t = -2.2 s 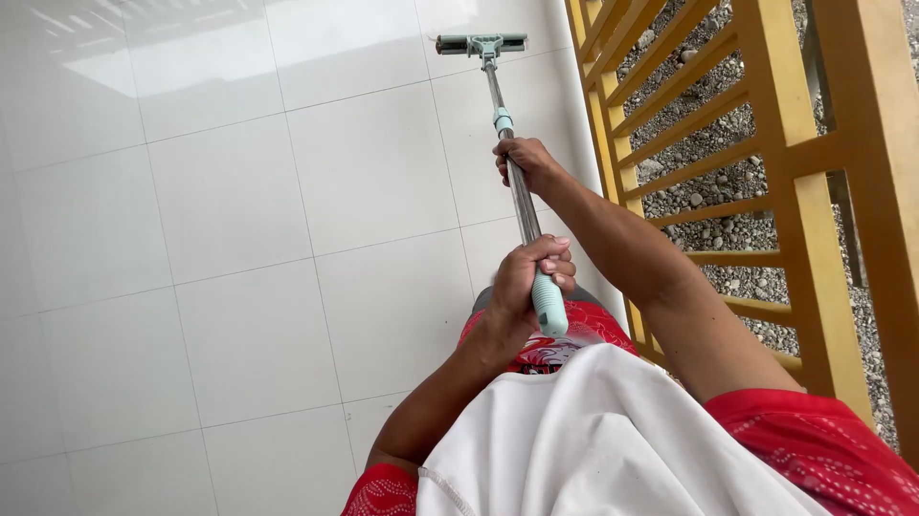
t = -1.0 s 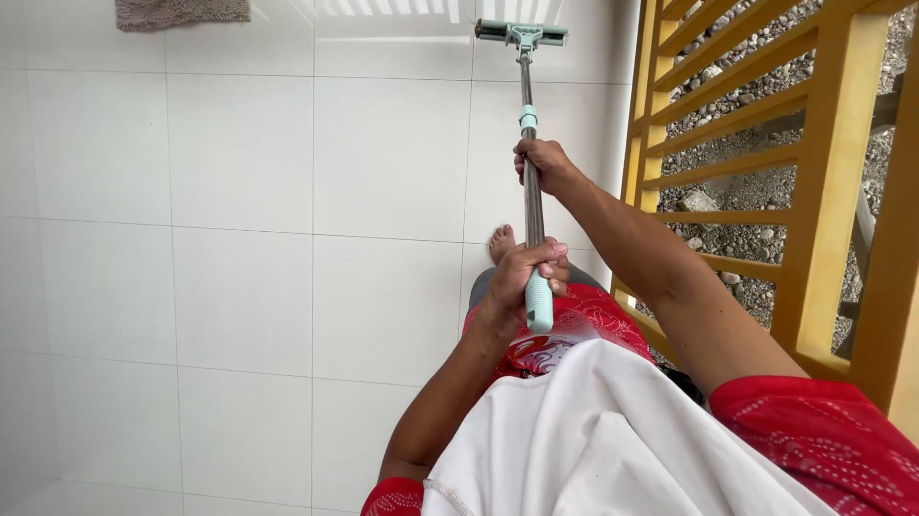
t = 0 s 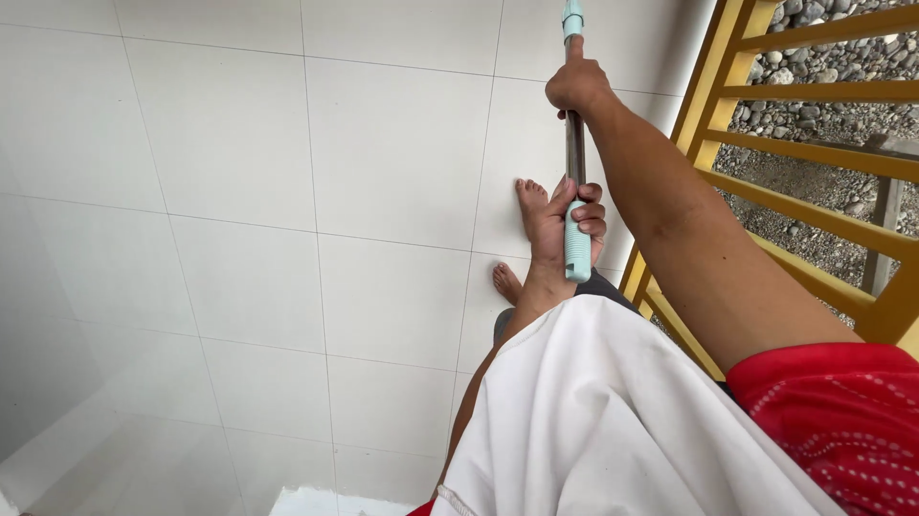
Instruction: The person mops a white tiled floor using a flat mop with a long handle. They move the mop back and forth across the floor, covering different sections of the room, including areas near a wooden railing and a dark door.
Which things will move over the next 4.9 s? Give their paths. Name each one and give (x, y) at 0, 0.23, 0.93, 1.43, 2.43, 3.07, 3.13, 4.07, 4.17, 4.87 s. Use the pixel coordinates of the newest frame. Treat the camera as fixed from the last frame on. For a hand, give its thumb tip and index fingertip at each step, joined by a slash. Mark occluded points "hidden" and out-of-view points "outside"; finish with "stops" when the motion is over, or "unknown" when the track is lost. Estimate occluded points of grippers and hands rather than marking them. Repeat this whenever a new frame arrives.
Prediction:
mint-green mop with long metal handle: (573, 24) (564, 82) (521, 343) (579, 255) (637, 194) (595, 340) (602, 334) (672, 183) (663, 200) (602, 363)
left hand: (575, 181)/(565, 195) (571, 232)/(575, 242) (551, 451)/(541, 456) (609, 409)/(593, 398) (649, 333)/(652, 339) (640, 465)/(622, 465) (644, 462)/(625, 462) (676, 350)/(661, 344) (665, 369)/(651, 361) (620, 498)/(604, 499)
right hand: (572, 92)/(580, 39) (568, 143)/(576, 90) (522, 335)/(529, 314) (571, 259)/(587, 234) (624, 239)/(641, 208) (593, 334)/(597, 316) (597, 326)/(601, 308) (644, 237)/(663, 205) (633, 255)/(652, 228) (589, 374)/(603, 354)

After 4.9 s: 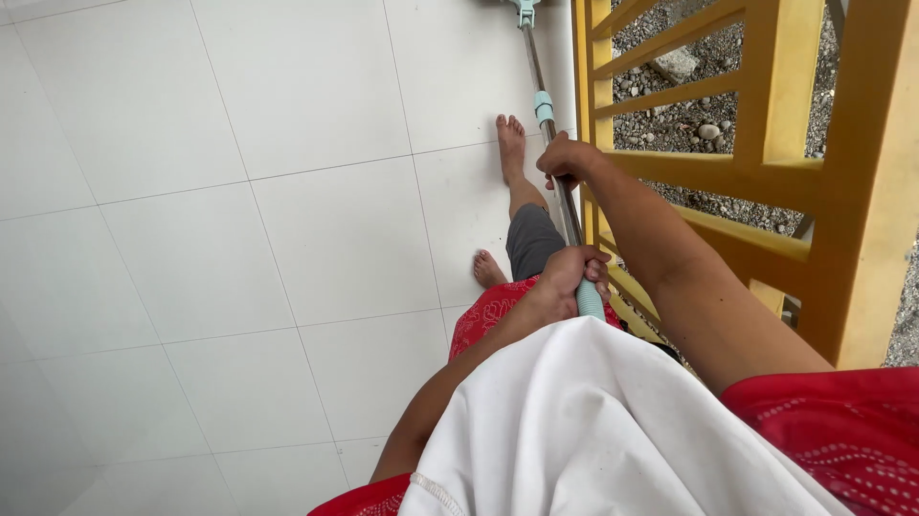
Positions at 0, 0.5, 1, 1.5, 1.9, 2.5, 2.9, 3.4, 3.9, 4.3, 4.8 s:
mint-green mop with long metal handle: (544, 110) (547, 216) (529, 105) (479, 35) (480, 149) (491, 346) (467, 311) (415, 137) (419, 121) (404, 130) (435, 292)
left hand: (613, 255)/(591, 259) (626, 346)/(606, 346) (604, 250)/(587, 258) (490, 168)/(500, 167) (504, 283)/(513, 283) (531, 439)/(532, 453) (507, 394)/(496, 401) (409, 149)/(431, 161) (408, 147)/(417, 138) (429, 224)/(440, 221) (458, 368)/(471, 371)
right hand: (549, 166)/(562, 148) (550, 243)/(552, 232) (524, 144)/(529, 136) (484, 106)/(495, 66) (495, 218)/(502, 171) (503, 357)/(513, 362) (468, 295)/(476, 294) (414, 115)/(412, 118) (412, 105)/(414, 97) (428, 183)/(425, 135) (456, 327)/(458, 276)

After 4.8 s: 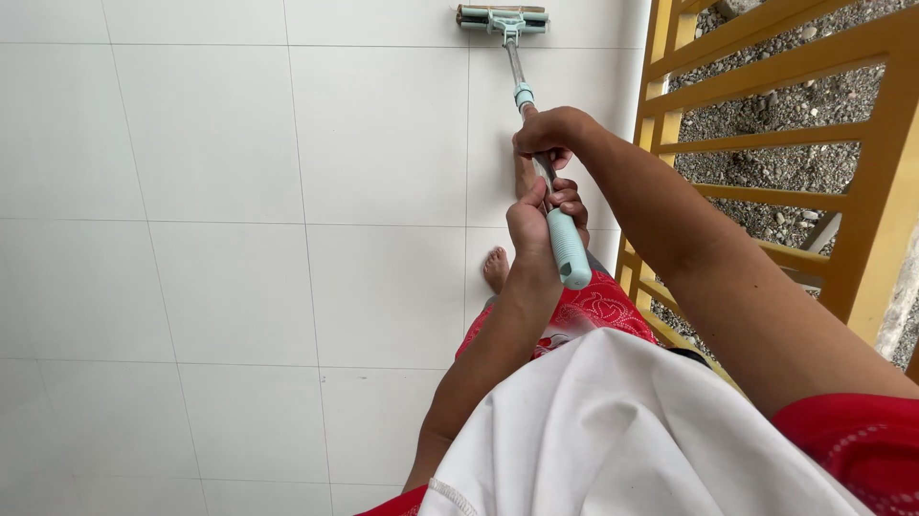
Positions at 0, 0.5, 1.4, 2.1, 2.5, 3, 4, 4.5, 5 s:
mint-green mop with long metal handle: (524, 97) (544, 121) outside (638, 141) (626, 230) (610, 217) (569, 222) (549, 344) (522, 264)
left hand: (544, 177)/(558, 181) (603, 193)/(591, 195) (700, 55)/(689, 56) (686, 272)/(674, 271) (670, 363)/(659, 364) (654, 341)/(645, 343) (571, 317)/(584, 328) (566, 430)/(571, 441) (540, 362)/(529, 368)
right hand: (529, 162)/(535, 118) (541, 155)/(554, 122) outside (630, 197)/(644, 160) (616, 274)/(631, 241) (596, 244)/(609, 216) (565, 255)/(576, 217) (543, 363)/(556, 324) (515, 267)/(521, 240)

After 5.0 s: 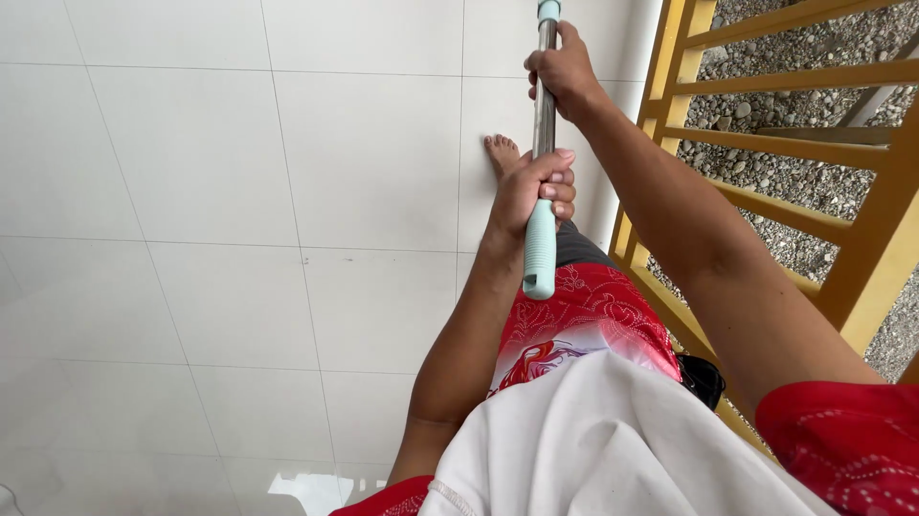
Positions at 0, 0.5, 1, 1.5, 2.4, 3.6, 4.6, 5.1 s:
mint-green mop with long metal handle: (549, 14) (515, 17) outside (491, 171) (616, 69) (652, 132) (614, 259) (604, 105)
left hand: (568, 137)/(552, 151) (508, 15)/(529, 14) (507, 121)/(520, 131) (505, 276)/(520, 286) (660, 208)/(649, 201) (671, 245)/(665, 252) (659, 367)/(646, 366) (631, 122)/(627, 126)
right hand: (534, 49)/(544, 16) outside/(516, 6) (512, 64)/(527, 16) (506, 209)/(522, 174) (595, 111)/(600, 88) (639, 195)/(649, 151) (596, 259)/(601, 234) (585, 59)/(590, 74)

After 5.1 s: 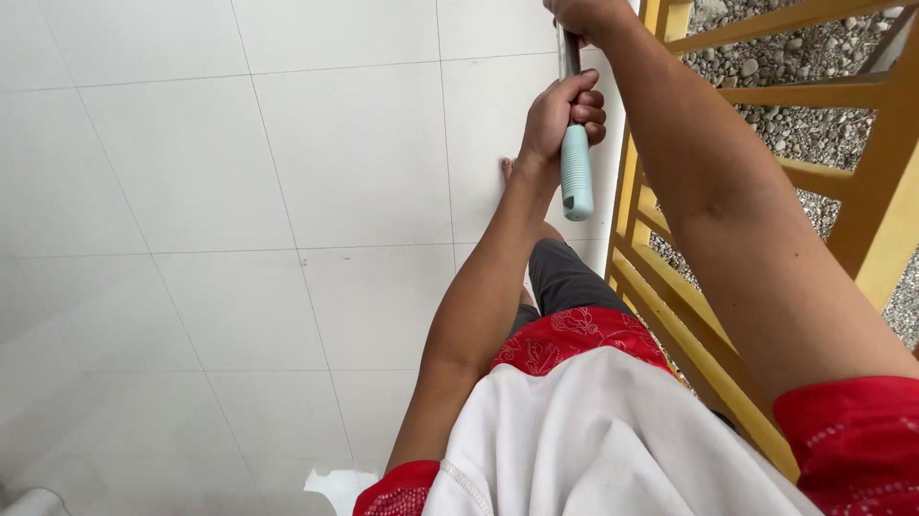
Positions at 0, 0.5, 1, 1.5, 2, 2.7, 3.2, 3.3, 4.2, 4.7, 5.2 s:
mint-green mop with long metal handle: (570, 54) (558, 84) (528, 172) (509, 326) (478, 270) (450, 225) (447, 350) (448, 370) (477, 422) (553, 251) (578, 236)
left hand: (592, 67)/(590, 73) (559, 120)/(569, 120) (548, 278)/(555, 283) (563, 422)/(554, 427) (522, 372)/(506, 375) (456, 317)/(468, 322) (457, 423)/(470, 432) (458, 440)/(469, 452) (518, 514)/(506, 513) (578, 345)/(567, 345) (578, 325)/(583, 312)
right hand: (551, 8)/(558, 24) (552, 46)/(559, 16) (535, 214)/(547, 168) (526, 334)/(527, 318) (488, 258)/(492, 245) (466, 244)/(478, 198) (459, 356)/(467, 329) (457, 373)/(465, 354) (485, 390)/(489, 379) (550, 283)/(567, 246) (559, 260)/(580, 219)

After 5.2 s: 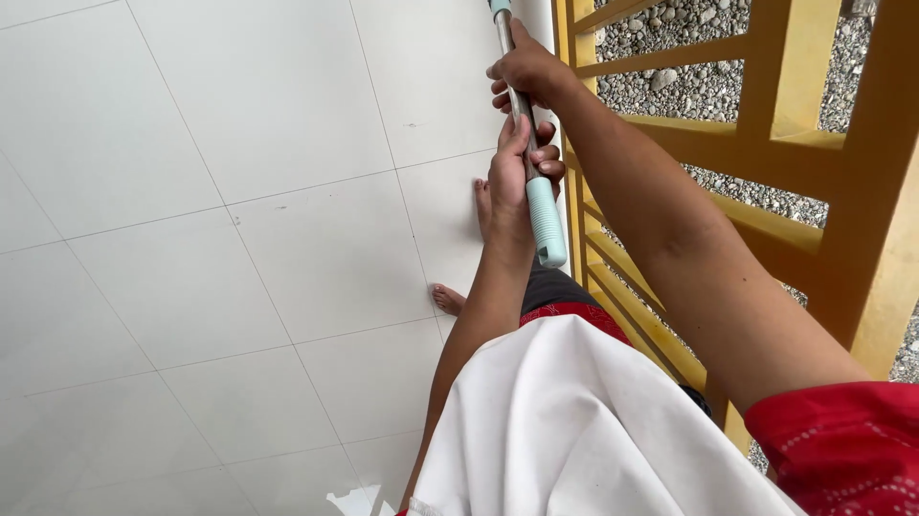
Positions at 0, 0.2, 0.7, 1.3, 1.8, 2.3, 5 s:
mint-green mop with long metal handle: (501, 10) (505, 35) (515, 196) (521, 344) (472, 323) (450, 368) outside
left hand: (523, 117)/(528, 106) (525, 156)/(527, 143) (553, 289)/(554, 278) (549, 452)/(541, 459) (453, 444)/(462, 438) (465, 260)/(445, 263) (513, 444)/(521, 414)
right hand: (494, 72)/(510, 24) (502, 109)/(511, 62) (524, 239)/(522, 204) (500, 301)/(503, 304) (443, 301)/(446, 310) (439, 423)/(456, 410) unknown

